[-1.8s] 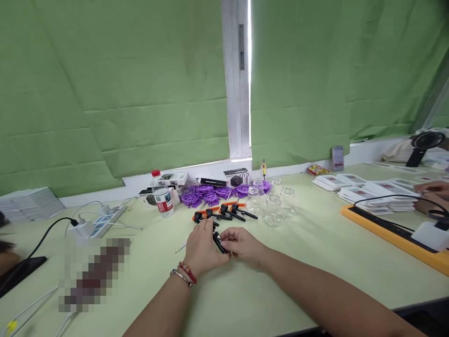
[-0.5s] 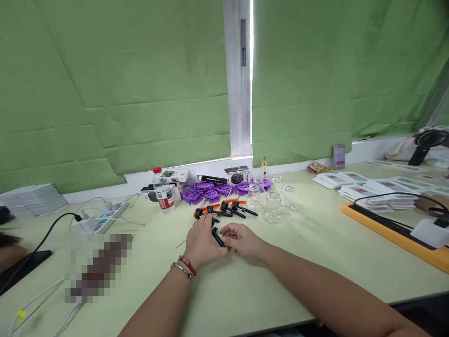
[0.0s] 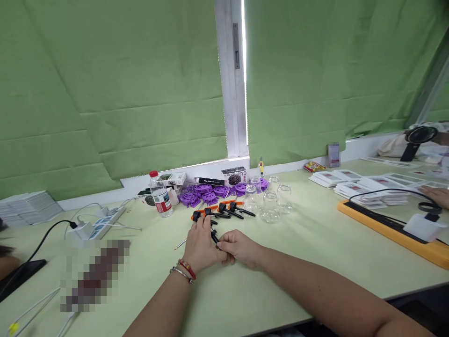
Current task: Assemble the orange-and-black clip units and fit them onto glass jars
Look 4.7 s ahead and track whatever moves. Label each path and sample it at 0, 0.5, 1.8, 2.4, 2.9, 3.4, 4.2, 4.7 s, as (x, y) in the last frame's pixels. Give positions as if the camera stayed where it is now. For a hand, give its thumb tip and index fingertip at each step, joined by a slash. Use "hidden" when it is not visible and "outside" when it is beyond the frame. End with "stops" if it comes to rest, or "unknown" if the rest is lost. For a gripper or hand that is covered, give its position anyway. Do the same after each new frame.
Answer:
orange-and-black clip unit: (215, 237) (215, 233) (187, 224) stops
left hand: (221, 252)/(212, 217) (225, 249)/(209, 210) (180, 222)/(178, 223) unknown
right hand: (216, 245)/(221, 254) (219, 242)/(224, 247) (198, 231)/(201, 227) (239, 241)/(243, 218) (243, 242)/(248, 222) (243, 242)/(248, 222) (257, 224)/(257, 221) (264, 217)/(278, 205)

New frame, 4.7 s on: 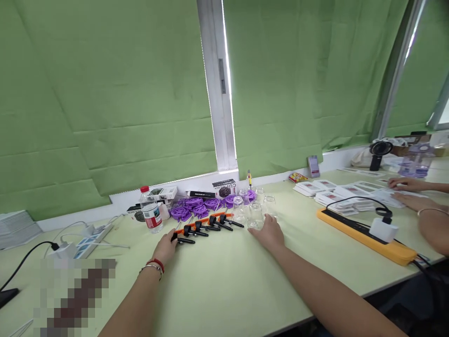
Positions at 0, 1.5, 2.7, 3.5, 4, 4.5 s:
orange-and-black clip unit: (180, 239) (199, 244) stops
clear glass jar: (257, 218) (218, 244) stops
left hand: (176, 237)/(175, 229) (204, 248)/(200, 236) (195, 238)/(201, 238) stops
right hand: (252, 227)/(265, 215) (233, 252)/(219, 231) (226, 258)/(219, 231) (225, 240)/(222, 224) (228, 225)/(223, 232) (229, 226)/(225, 245)

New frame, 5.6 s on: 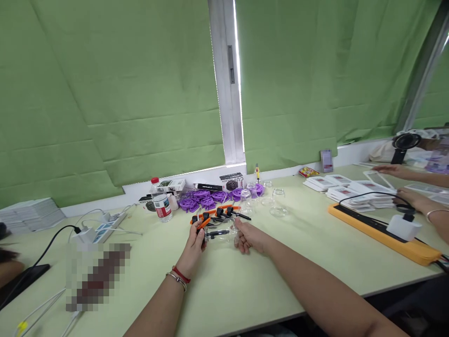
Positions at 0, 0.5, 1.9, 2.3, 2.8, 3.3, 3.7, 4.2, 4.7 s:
right hand: (234, 220)/(229, 231) (233, 220)/(227, 227) (232, 223)/(227, 224) (232, 223)/(227, 225) (230, 230)/(227, 218) (230, 235)/(227, 217) (230, 228)/(227, 217) (231, 221)/(226, 231) (228, 231)/(225, 219)

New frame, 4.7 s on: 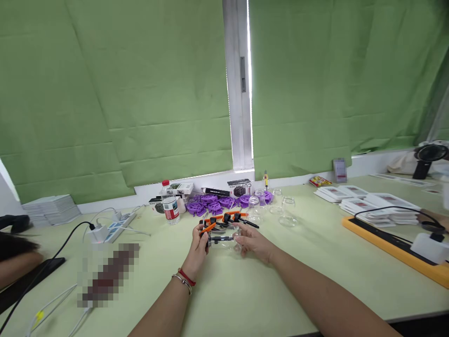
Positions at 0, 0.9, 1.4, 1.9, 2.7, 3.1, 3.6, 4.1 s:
orange-and-black clip unit: (212, 236) (199, 224) (172, 217) (170, 218) (167, 220) stops
orange-and-black clip unit: (207, 223) (207, 223) (207, 223) (207, 223) (212, 224) (204, 232) (199, 226) (207, 229)
clear glass jar: (227, 240) (217, 240) (177, 231) (175, 233) (172, 235) stops
clear glass jar: (255, 207) (255, 207) (255, 207) (255, 207) (255, 207) (255, 207) (261, 197) (243, 221)
left hand: (207, 230)/(206, 226) (213, 231)/(209, 225) (182, 228)/(174, 223) unknown
right hand: (236, 237)/(232, 224) (231, 241)/(228, 226) (260, 222)/(260, 219) (259, 228)/(258, 223) (257, 220)/(264, 216) (249, 218)/(261, 209) (255, 210)/(266, 198) (256, 232)/(250, 210)

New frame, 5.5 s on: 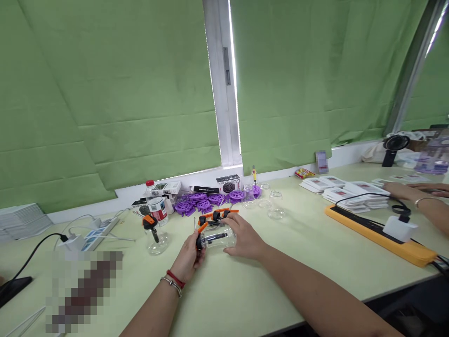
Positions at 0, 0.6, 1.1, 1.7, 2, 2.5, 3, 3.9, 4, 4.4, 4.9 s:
left hand: (198, 230)/(203, 242) (199, 230)/(203, 243) (200, 230)/(203, 243) (200, 229)/(204, 239) (200, 230)/(203, 238) (200, 229)/(204, 235) stops
right hand: (226, 253)/(220, 223) (223, 258)/(222, 227) (229, 231)/(228, 222) (232, 218)/(229, 233) (231, 229)/(227, 226) (232, 232)/(226, 219) (230, 236)/(225, 217) (231, 229)/(226, 219) (231, 233)/(226, 218) (231, 228)/(225, 224) (232, 223)/(226, 225)

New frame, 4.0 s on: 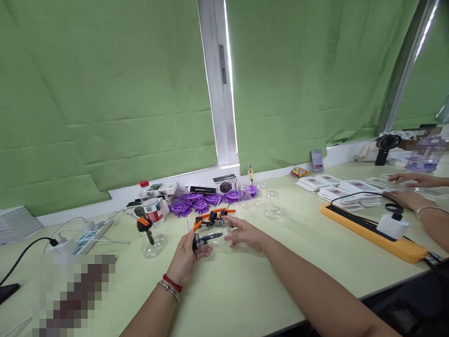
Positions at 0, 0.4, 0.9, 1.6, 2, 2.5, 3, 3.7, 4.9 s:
orange-and-black clip unit: (199, 239) (199, 238) (199, 238) (198, 237) (200, 238) (199, 236) (198, 237) (198, 238) (185, 227)
clear glass jar: (215, 235) (216, 235) (216, 235) (214, 233) (216, 236) (216, 235) (214, 235) (213, 236) (202, 243)
left hand: (195, 229)/(199, 233) (195, 229)/(198, 234) (196, 229)/(199, 233) (194, 229)/(199, 235) (194, 230)/(199, 239) (193, 229)/(196, 239) (191, 227)/(194, 240) (190, 228)/(193, 240) (197, 232)/(194, 225)
right hand: (227, 233)/(222, 217) (227, 227)/(222, 224) (228, 223)/(222, 224) (226, 234)/(221, 216) (225, 221)/(222, 230) (226, 231)/(221, 221) (228, 238)/(222, 218) (223, 236)/(219, 218) (216, 238)/(212, 243)

